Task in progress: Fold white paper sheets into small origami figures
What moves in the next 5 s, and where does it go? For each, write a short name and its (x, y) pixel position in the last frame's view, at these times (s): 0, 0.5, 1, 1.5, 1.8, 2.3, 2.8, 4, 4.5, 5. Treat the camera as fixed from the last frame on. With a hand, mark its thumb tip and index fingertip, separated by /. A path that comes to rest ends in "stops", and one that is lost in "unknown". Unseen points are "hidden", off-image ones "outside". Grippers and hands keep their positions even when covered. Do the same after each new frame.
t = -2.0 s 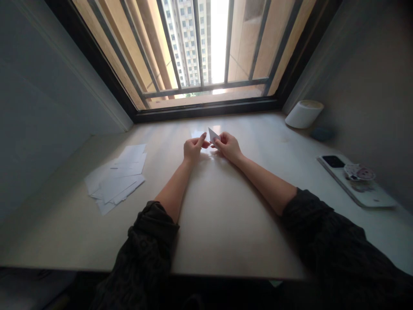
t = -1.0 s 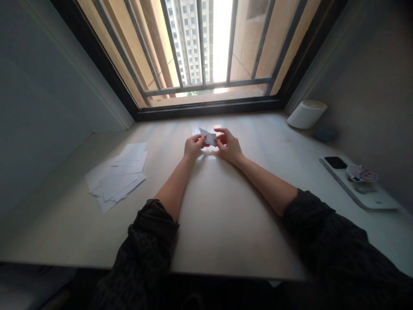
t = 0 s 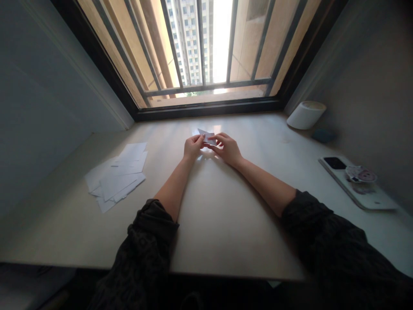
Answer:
left hand: (207, 133)/(208, 141) (209, 133)/(209, 131) (213, 138)/(208, 130) (213, 138)/(208, 130) (212, 137)/(208, 130) (210, 137)/(207, 129) (212, 138)/(207, 130) stops
right hand: (208, 147)/(208, 140) (211, 141)/(211, 141) (210, 141)/(211, 143) (210, 140)/(213, 142) (211, 140)/(213, 142) (210, 141)/(211, 139) (209, 143)/(210, 141) (212, 140)/(213, 142) (212, 139)/(213, 141) (216, 136)/(216, 138)

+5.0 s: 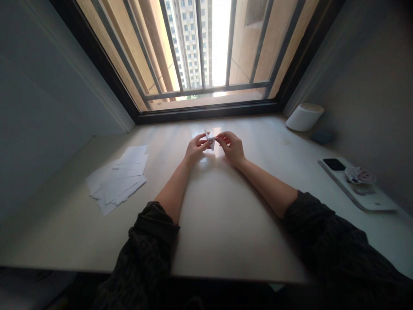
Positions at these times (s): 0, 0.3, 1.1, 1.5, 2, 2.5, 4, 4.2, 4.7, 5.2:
left hand: (213, 142)/(210, 134) (214, 144)/(212, 135) (215, 147)/(217, 141) (216, 147)/(219, 142) (217, 149)/(219, 143) (212, 141)/(215, 137) (214, 142)/(214, 139) (214, 142)/(214, 140) (214, 143)/(215, 140) (213, 141)/(215, 144)
right hand: (216, 138)/(217, 140) (214, 143)/(215, 140) (215, 143)/(212, 137) (218, 144)/(213, 139) (218, 144)/(214, 139) (218, 141)/(213, 134) (220, 141)/(215, 131) (219, 142)/(215, 130) (214, 143)/(214, 132) (215, 142)/(213, 134)

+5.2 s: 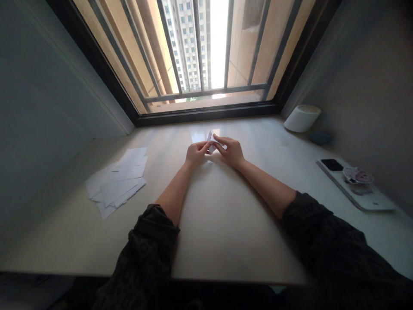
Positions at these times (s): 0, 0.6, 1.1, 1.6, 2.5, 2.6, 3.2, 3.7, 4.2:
left hand: (212, 143)/(214, 146) (208, 141)/(212, 145) (208, 141)/(211, 146) (207, 140)/(208, 141) stops

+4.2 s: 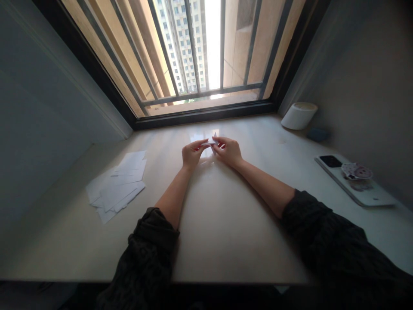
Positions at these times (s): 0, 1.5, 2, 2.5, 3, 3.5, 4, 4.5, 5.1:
left hand: (209, 145)/(207, 140) (212, 147)/(211, 143) (211, 146)/(210, 140) (211, 148)/(208, 140) (211, 149)/(210, 140) (211, 146)/(213, 148) (209, 146)/(210, 147) (209, 147)/(210, 150) (207, 144)/(209, 145)
right hand: (213, 145)/(211, 139) (213, 146)/(210, 140) (212, 145)/(209, 138) (212, 144)/(209, 139) (211, 147)/(207, 141) (211, 145)/(208, 139) (208, 147)/(205, 142) (208, 149)/(203, 143) (210, 145)/(207, 141)

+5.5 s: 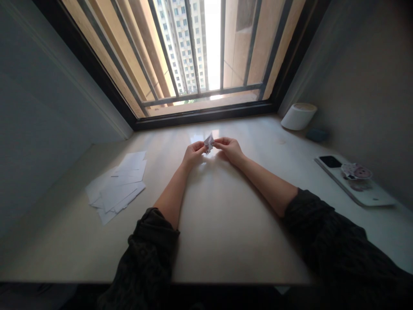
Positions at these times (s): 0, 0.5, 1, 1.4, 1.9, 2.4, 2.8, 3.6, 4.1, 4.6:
left hand: (210, 146)/(209, 145) (208, 144)/(206, 142) (212, 147)/(209, 143) (210, 145)/(209, 150) (208, 144)/(207, 148) (205, 141)/(207, 145) (204, 140)/(207, 144) (209, 144)/(209, 149) (202, 138)/(207, 145) (201, 138)/(203, 142)
right hand: (212, 144)/(213, 143) (212, 142)/(214, 141) (213, 143)/(213, 138) (212, 144)/(208, 143) (209, 145)/(213, 153) (208, 146)/(213, 154) (207, 149)/(214, 156) (206, 150)/(217, 157) (207, 149)/(214, 156) (207, 148)/(210, 156)

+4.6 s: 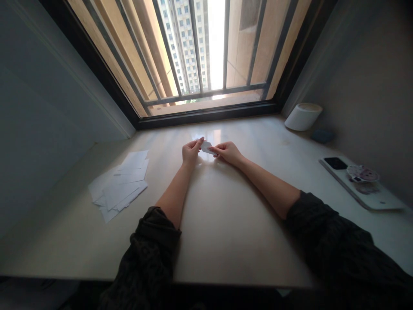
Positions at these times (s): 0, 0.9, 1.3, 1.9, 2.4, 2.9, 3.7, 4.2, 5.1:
small white folded origami paper: (206, 147) (214, 140) (215, 141) (217, 146) (215, 144) (214, 147) stops
left hand: (203, 137)/(205, 142) (209, 142)/(211, 147) (212, 144)/(212, 147) (213, 147)/(212, 150) (212, 145)/(211, 148) (212, 146)/(210, 149) (208, 142)/(207, 140) (211, 145)/(209, 140) (213, 147)/(211, 144)
right hand: (209, 148)/(212, 156) (212, 145)/(216, 152) (212, 144)/(213, 148) (214, 141)/(214, 147) (213, 141)/(215, 149) (213, 144)/(217, 143) (212, 147)/(211, 139) stops

